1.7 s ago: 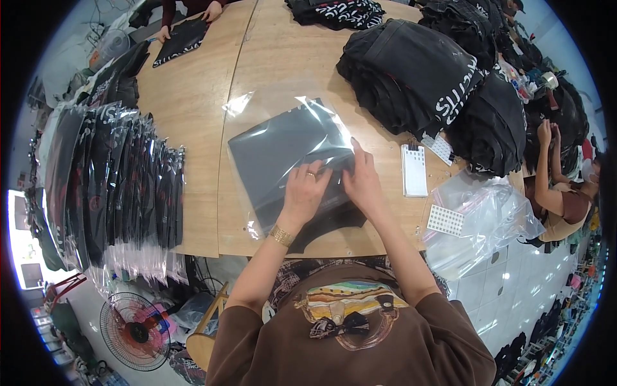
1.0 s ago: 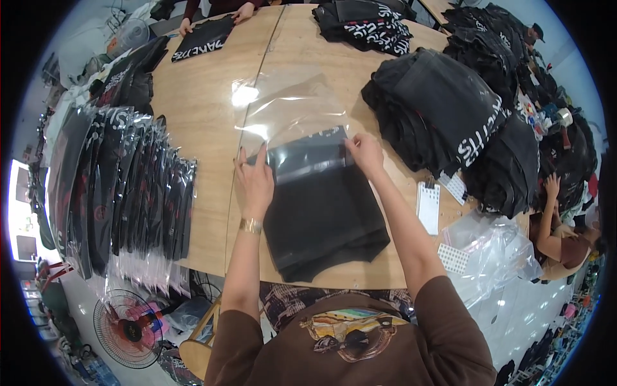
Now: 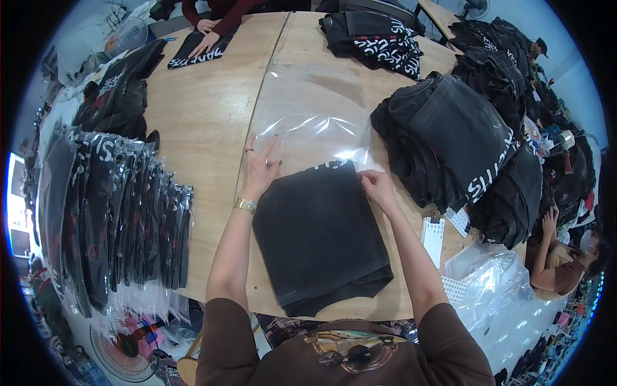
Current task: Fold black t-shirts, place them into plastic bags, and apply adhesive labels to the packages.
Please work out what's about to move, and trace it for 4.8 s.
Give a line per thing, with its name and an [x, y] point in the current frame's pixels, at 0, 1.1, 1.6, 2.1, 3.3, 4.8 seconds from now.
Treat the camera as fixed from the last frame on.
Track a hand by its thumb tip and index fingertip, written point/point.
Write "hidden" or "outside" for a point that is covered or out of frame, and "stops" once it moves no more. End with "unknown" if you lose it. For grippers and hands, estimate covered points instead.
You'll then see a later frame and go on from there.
clear plastic bag: [313, 121] [319, 134] [303, 134] [303, 133] [287, 133] [276, 131]
left hand: [277, 162]/[275, 136] [259, 178]/[259, 157] [247, 186]/[238, 177] [243, 182]/[230, 172] [258, 194]/[251, 190] [245, 198]/[228, 188]
right hand: [363, 179]/[359, 176] [281, 179]/[281, 175] [256, 211]/[266, 182] [257, 200]/[263, 184] [307, 99]/[309, 98] [345, 160]/[346, 150]

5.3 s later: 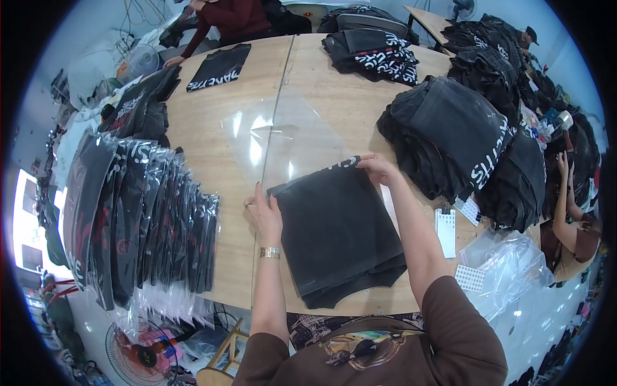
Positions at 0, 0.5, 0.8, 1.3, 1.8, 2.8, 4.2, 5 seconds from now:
folded black printed t-shirt: [335, 232] [343, 232] [339, 232] [340, 232] [334, 233] [334, 233] [330, 203] [326, 202]
clear plastic bag: [284, 140] [301, 130] [301, 130] [301, 130] [299, 144] [323, 177] [325, 192] [328, 202]
left hand: [272, 197]/[257, 185] [297, 182]/[294, 165] [315, 164]/[313, 158] [317, 160]/[311, 151] [267, 208]/[265, 203] [281, 250]/[282, 252] [283, 258]/[283, 266] [292, 276]/[293, 279]
right hand: [354, 163]/[356, 161] [352, 169]/[364, 170] [349, 172]/[362, 172] [348, 169]/[359, 166] [370, 169]/[370, 168] [395, 222]/[394, 221] [396, 226]/[397, 227] [402, 239]/[404, 234]

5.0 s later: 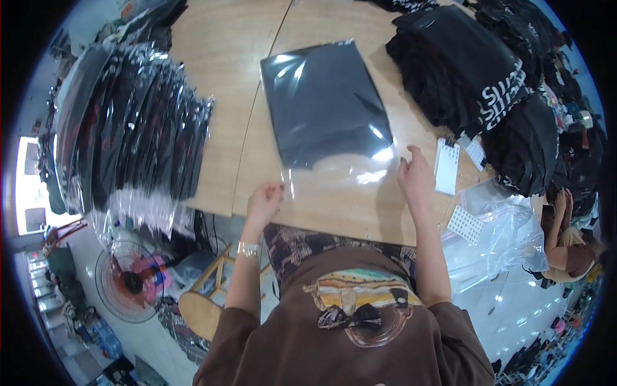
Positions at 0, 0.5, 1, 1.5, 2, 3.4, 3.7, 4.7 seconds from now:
thin adhesive backing strip: hidden [347, 185] [347, 184] [349, 183] [349, 184] [397, 217] [405, 213] [408, 218]
left hand: [280, 190]/[281, 194] [283, 189]/[286, 200] [282, 184]/[283, 195] [280, 185]/[283, 195] [283, 186]/[287, 194] [271, 187]/[270, 186] [267, 170]/[269, 178] [275, 175]/[265, 176]
right hand: [401, 166]/[404, 161] [291, 196]/[292, 190] [293, 200]/[290, 193] [289, 196]/[290, 190] [298, 199]/[299, 193] [396, 177]/[392, 172] [393, 156]/[393, 157] [393, 148]/[405, 149]

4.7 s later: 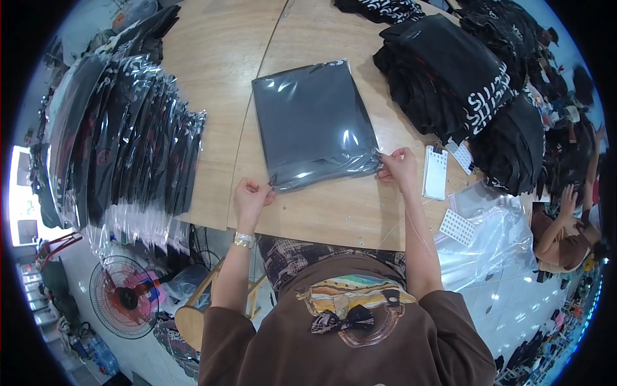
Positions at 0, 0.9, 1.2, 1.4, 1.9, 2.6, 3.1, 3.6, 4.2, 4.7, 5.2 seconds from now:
folded black printed t-shirt: [313, 124] [318, 130] [335, 98] [340, 69] [332, 151] [332, 151] [332, 151] [332, 151] [333, 145] [345, 154] outside
clear plastic bag: [313, 125] [318, 129] [335, 98] [339, 69] [332, 151] [332, 151] [332, 151] [332, 151] [333, 145] [345, 154] outside
clipped stack of label sheets: [435, 173] [435, 173] [435, 173] [435, 173] [431, 171] [418, 180] [416, 195] [411, 194] [415, 200] stops
thin adhesive backing strip: [400, 223] [420, 158] [425, 134] hidden hidden hidden hidden hidden hidden hidden hidden
left hand: [268, 186]/[257, 187] [282, 175]/[261, 156] [232, 188]/[217, 179] [223, 187]/[211, 179] [314, 162]/[310, 146] [396, 177]/[416, 195] [410, 187]/[395, 201] [404, 212]/[405, 212] [322, 189]/[316, 186] [321, 147]/[312, 145] outside
right hand: [382, 156]/[394, 156] [374, 127]/[379, 130] [362, 45]/[365, 45] [310, 103]/[307, 97] [431, 175]/[439, 174] [406, 213]/[415, 198] [416, 219]/[418, 213] [418, 213]/[419, 207] [361, 188]/[361, 182] [416, 155]/[411, 142] [351, 122]/[344, 113]

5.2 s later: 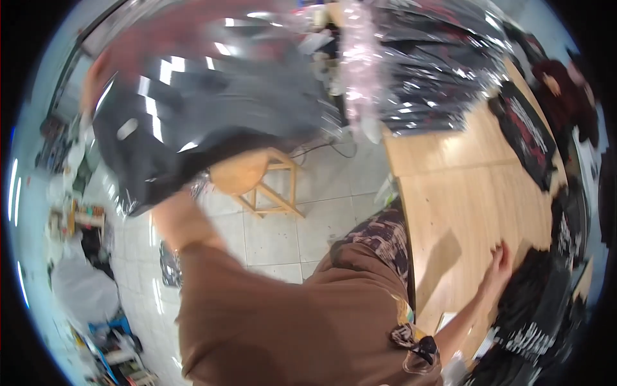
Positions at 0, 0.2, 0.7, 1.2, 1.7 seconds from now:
folded black printed t-shirt: [207, 96] [127, 128] hidden hidden hidden
clear plastic bag: [207, 96] [127, 128] hidden hidden hidden
left hand: [99, 212]/[91, 243] [88, 167]/[80, 160] [434, 82]/[429, 57] [474, 293]/[498, 290] [408, 365]/[426, 382]
right hand: [500, 251]/[502, 243] [481, 245]/[482, 238] [467, 324]/[474, 321] outside outside

